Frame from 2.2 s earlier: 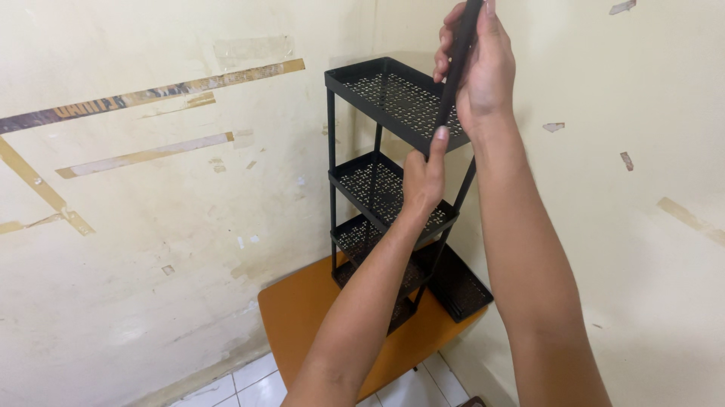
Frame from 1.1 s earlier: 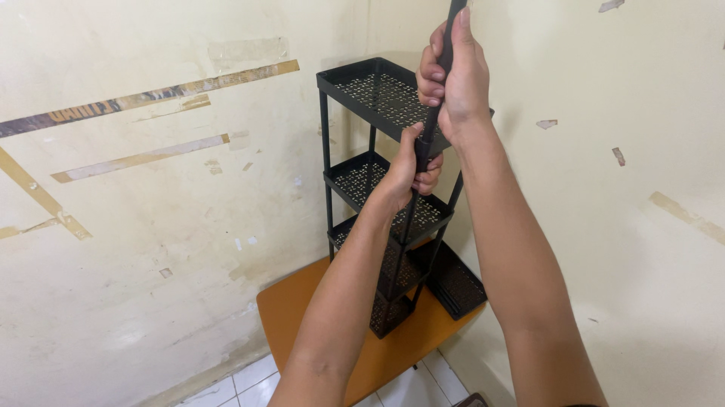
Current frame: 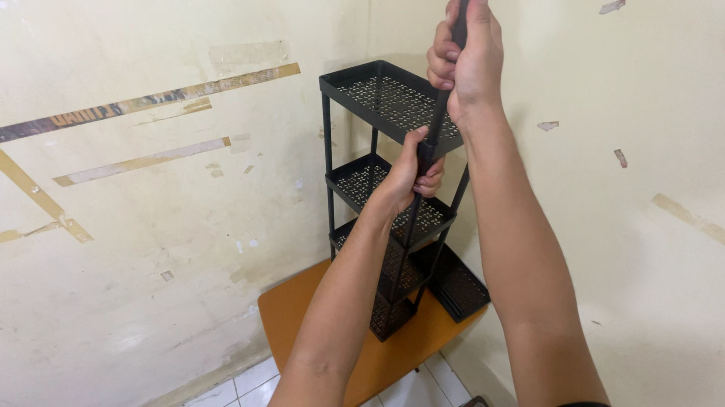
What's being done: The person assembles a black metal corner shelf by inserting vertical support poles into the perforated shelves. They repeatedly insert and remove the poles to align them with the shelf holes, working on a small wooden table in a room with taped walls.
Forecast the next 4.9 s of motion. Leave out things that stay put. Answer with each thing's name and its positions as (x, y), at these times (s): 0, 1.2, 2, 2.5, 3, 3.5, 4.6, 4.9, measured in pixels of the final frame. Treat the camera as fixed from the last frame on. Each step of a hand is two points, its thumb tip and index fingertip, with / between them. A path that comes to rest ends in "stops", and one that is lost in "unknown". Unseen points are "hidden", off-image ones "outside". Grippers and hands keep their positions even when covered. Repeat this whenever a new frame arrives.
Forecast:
short black support pole: (449, 64) (446, 65) (452, 65) (457, 66) (469, 72) (477, 130) (519, 266) (522, 281)
black tiered perforated shelf rack: (389, 200) (387, 199) (388, 200) (387, 201) (387, 197) (403, 203) stops
left hand: (422, 124)/(423, 170) (420, 124)/(421, 169) (422, 126)/(423, 170) (421, 124)/(423, 170) (415, 140)/(435, 165) (380, 176)/(389, 183) (524, 226)/(532, 213) (523, 254)/(527, 241)
right hand: outside/(453, 21) (464, 26)/(443, 33) (485, 14)/(449, 39) (493, 15)/(454, 41) (496, 31)/(458, 31) (479, 135)/(459, 121) (527, 319)/(503, 306) (535, 338)/(529, 323)

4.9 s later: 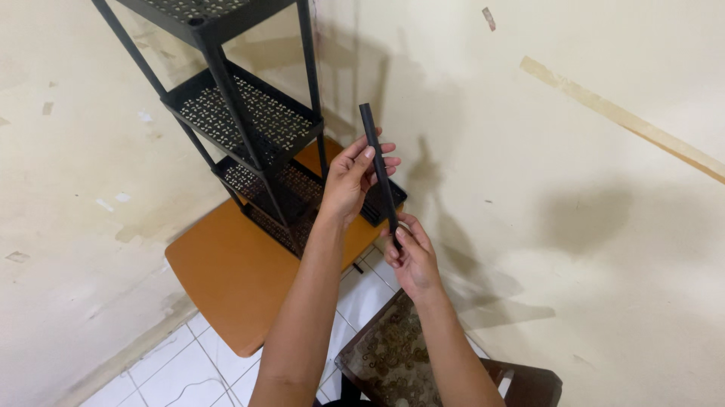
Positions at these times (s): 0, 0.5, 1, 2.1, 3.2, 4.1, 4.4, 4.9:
short black support pole: (381, 176) (380, 193) (371, 194) (349, 195) hidden hidden hidden hidden
black tiered perforated shelf rack: (246, 122) (246, 122) (246, 122) (246, 122) (246, 122) (246, 122) (246, 122) (196, 106)
left hand: (371, 147)/(380, 131) (370, 175)/(375, 164) (360, 177)/(363, 168) (359, 197)/(358, 192) (354, 209)/(358, 207) (282, 197)/(288, 202) (235, 161)/(228, 149) (240, 161)/(234, 152)
right hand: (400, 230)/(397, 217) (404, 241)/(400, 231) (394, 236)/(395, 231) (378, 216)/(381, 213) (376, 220)/(377, 215) (341, 195)/(335, 194) (300, 146)/(293, 141) (218, 64)/(191, 66)

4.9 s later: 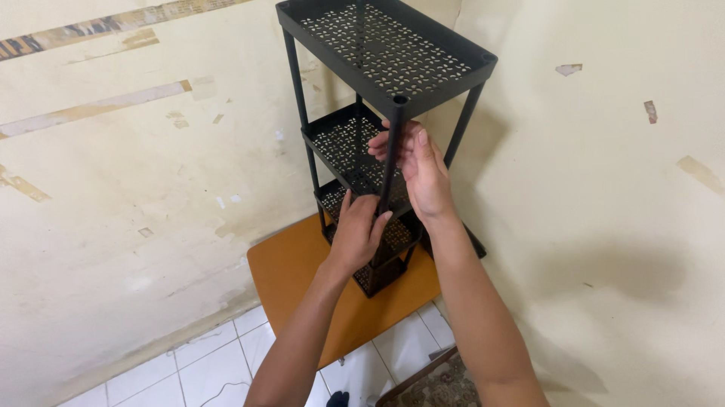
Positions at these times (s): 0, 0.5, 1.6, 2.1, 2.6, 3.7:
black tiered perforated shelf rack: (368, 156) (364, 163) (366, 175) (368, 173) (366, 173) (363, 180)
left hand: (389, 213)/(383, 202) (364, 191)/(359, 178) (386, 132)/(450, 82) (385, 135)/(459, 91) (381, 134)/(459, 92) (392, 138)/(459, 92)
right hand: (427, 130)/(389, 123) (434, 123)/(388, 138) (439, 119)/(394, 146) (439, 119)/(394, 147) (435, 124)/(393, 147) (432, 125)/(393, 142)

